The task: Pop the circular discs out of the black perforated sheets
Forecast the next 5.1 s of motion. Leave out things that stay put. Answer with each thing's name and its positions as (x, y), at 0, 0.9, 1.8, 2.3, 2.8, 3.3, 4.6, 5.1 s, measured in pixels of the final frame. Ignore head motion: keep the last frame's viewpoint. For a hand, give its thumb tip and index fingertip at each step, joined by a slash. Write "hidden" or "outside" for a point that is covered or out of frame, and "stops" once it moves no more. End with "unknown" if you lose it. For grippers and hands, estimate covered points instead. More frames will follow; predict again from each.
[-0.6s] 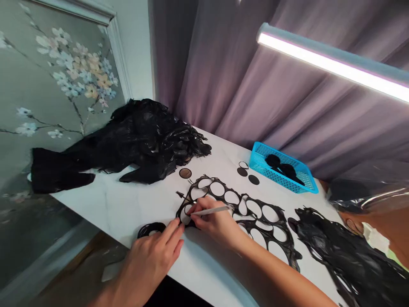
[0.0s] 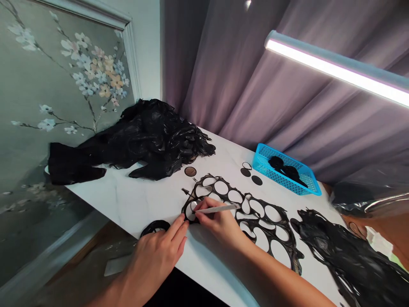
white flat tweezers: (216, 209) (229, 213) (215, 245) (287, 194) (272, 226) (250, 242) (322, 204) (320, 214)
bundle of black rings: (155, 229) (169, 226) (170, 224) (175, 225) (180, 227) (185, 228) (183, 219) (266, 188)
few thin black rings: hidden (207, 214) (206, 211) (255, 195) (245, 220) (234, 225) (284, 207) (288, 221)
left hand: (181, 234)/(188, 224) (195, 232)/(201, 221) (186, 231)/(200, 224) (208, 217)/(208, 219) (209, 225)/(213, 225) (190, 243)/(217, 239) (222, 200)/(221, 204) (285, 171)/(281, 180)
right hand: (199, 212)/(204, 217) (211, 218)/(217, 224) (208, 220)/(210, 227) (262, 190)/(269, 196) (245, 227)/(253, 234) (229, 241)/(235, 246) (287, 198)/(296, 206) (301, 222)/(295, 221)

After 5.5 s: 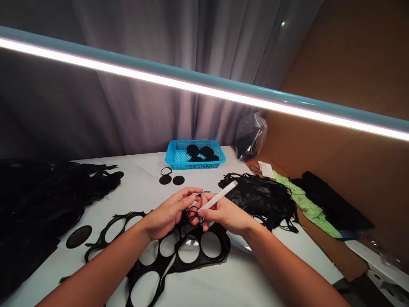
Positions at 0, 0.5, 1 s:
white flat tweezers: (217, 197) (218, 196) (208, 193)
bundle of black rings: (185, 217) (184, 215) (181, 236)
few thin black rings: (194, 215) (192, 213) (189, 244)
left hand: (197, 193)/(204, 193) (188, 227)/(204, 200) (181, 248)/(216, 230)
right hand: (198, 215)/(207, 213) (197, 208)/(205, 209) (192, 205)/(184, 204)

